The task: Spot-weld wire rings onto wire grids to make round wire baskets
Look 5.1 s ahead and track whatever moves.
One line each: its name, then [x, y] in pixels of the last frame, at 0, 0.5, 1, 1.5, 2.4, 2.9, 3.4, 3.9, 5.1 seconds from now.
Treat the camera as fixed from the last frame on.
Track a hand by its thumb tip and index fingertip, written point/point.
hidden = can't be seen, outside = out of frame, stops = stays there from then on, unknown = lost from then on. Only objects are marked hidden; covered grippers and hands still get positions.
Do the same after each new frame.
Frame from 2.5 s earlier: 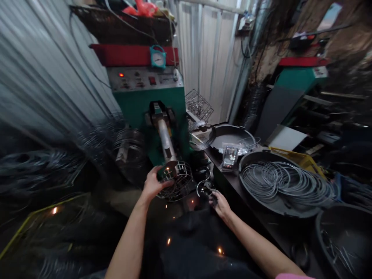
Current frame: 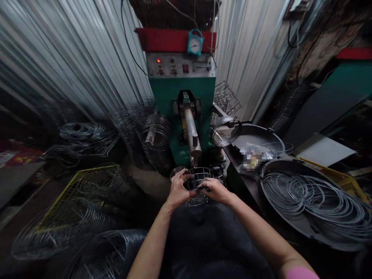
round wire basket: [198, 185] [196, 181] [196, 176] [192, 171] [194, 171] [189, 172] [189, 171] [194, 185] [207, 199]
small metal hand tool: [202, 188] [201, 179] [208, 176] [222, 199] [230, 219] [229, 224] [228, 224] [227, 226] [213, 203]
left hand: [195, 191]/[193, 177] [196, 183]/[192, 170] [194, 178]/[190, 165] [191, 170]/[186, 160] [191, 172]/[187, 160] [185, 182]/[170, 171] [187, 184]/[170, 170] [185, 194]/[175, 181] [200, 206]/[201, 187]
right hand: [200, 191]/[197, 190] [198, 181]/[195, 180] [202, 177]/[202, 170] [220, 197]/[221, 195] [224, 218]/[223, 218] [227, 226]/[223, 223] [228, 228]/[223, 224] [226, 228]/[222, 224] [211, 205]/[206, 201]

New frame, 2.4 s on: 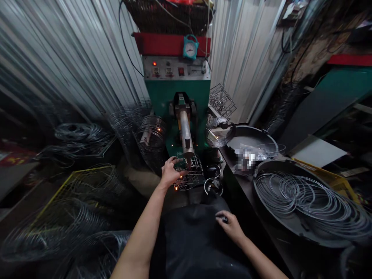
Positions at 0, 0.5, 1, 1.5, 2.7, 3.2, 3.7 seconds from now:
round wire basket: [188, 171] [183, 172] [183, 172] [188, 185] [199, 198] [196, 193] [191, 187]
small metal hand tool: [223, 219] [221, 224] [221, 223] [220, 225] [205, 202] [201, 199] [196, 189]
left hand: [185, 172]/[181, 161] [178, 182]/[164, 171] [180, 185]/[164, 171] [179, 194]/[169, 181] [193, 206]/[193, 186] [190, 201]/[188, 181] [187, 194]/[184, 175]
right hand: [216, 217]/[216, 217] [220, 225]/[216, 222] [220, 228]/[216, 223] [219, 227]/[215, 224] [203, 204]/[198, 200] [199, 203]/[194, 199] [194, 192]/[190, 190]

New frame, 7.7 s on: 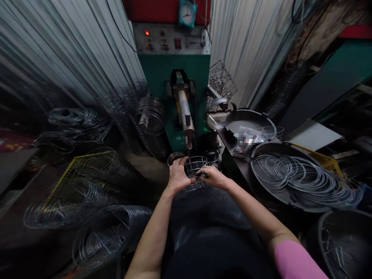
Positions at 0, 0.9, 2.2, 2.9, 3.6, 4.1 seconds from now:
round wire basket: [196, 172] [190, 162] [188, 153] [187, 153] [191, 174] [191, 174]
small metal hand tool: [202, 174] [196, 159] [218, 180] [221, 178] [219, 189] [219, 189]
left hand: [193, 178]/[188, 157] [189, 162]/[182, 145] [187, 155]/[174, 138] [183, 160]/[172, 150] [187, 184]/[176, 165] [187, 182]/[177, 164]
right hand: [199, 177]/[195, 176] [194, 160]/[190, 160] [215, 173]/[216, 173] [219, 171]/[219, 171] [218, 190]/[215, 187] [219, 190]/[215, 186]

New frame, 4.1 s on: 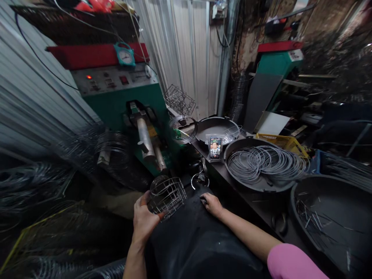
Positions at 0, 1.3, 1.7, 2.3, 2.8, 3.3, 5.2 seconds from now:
round wire basket: [167, 197] [166, 198] [166, 197] [169, 190] [171, 193] [169, 190] [161, 176]
small metal hand tool: [203, 200] [203, 200] [204, 200] [182, 185] [179, 188] [174, 188] [194, 191]
left hand: [164, 207]/[149, 192] [164, 206]/[147, 192] [164, 207]/[148, 192] [170, 199]/[157, 179] [171, 199]/[160, 179] [169, 196]/[158, 175] [159, 175]/[146, 164]
right hand: [203, 201]/[199, 198] [203, 201]/[199, 198] [204, 201]/[199, 198] [182, 193]/[179, 189] [175, 193]/[170, 194] [173, 192]/[169, 192] [188, 186]/[190, 186]

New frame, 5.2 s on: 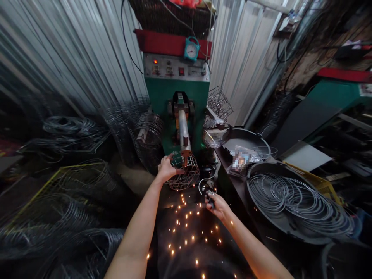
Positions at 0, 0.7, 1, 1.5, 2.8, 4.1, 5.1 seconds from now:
round wire basket: [183, 171] [185, 173] [179, 171] [179, 177] [188, 187] [184, 175] [185, 176]
small metal hand tool: [210, 200] [213, 204] [212, 200] [210, 210] [193, 192] [191, 172] hidden
left hand: [183, 170]/[174, 155] [181, 172]/[170, 155] [175, 181]/[163, 169] [172, 184]/[163, 173] [184, 193]/[180, 171] [183, 174]/[176, 158] [185, 175]/[177, 158]
right hand: [206, 193]/[208, 193] [210, 196]/[211, 197] [211, 195]/[210, 194] [209, 212]/[206, 209] [191, 194]/[186, 192] [188, 174]/[185, 171] unknown

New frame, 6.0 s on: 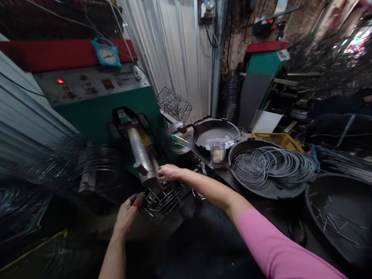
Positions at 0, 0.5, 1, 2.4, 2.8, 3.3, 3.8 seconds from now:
round wire basket: [163, 198] [163, 198] [160, 191] [163, 232] [164, 253] [169, 258] [175, 240]
small metal hand tool: hidden hidden hidden [175, 205] [180, 219] [185, 223] [193, 213]
left hand: [144, 194]/[144, 196] [144, 191]/[144, 197] [140, 213]/[142, 209] outside outside outside outside
right hand: [157, 180]/[158, 180] [156, 179]/[159, 179] [156, 171]/[158, 171] [165, 221]/[171, 212] [167, 238]/[175, 225] [174, 241]/[180, 230] [182, 225]/[186, 219]

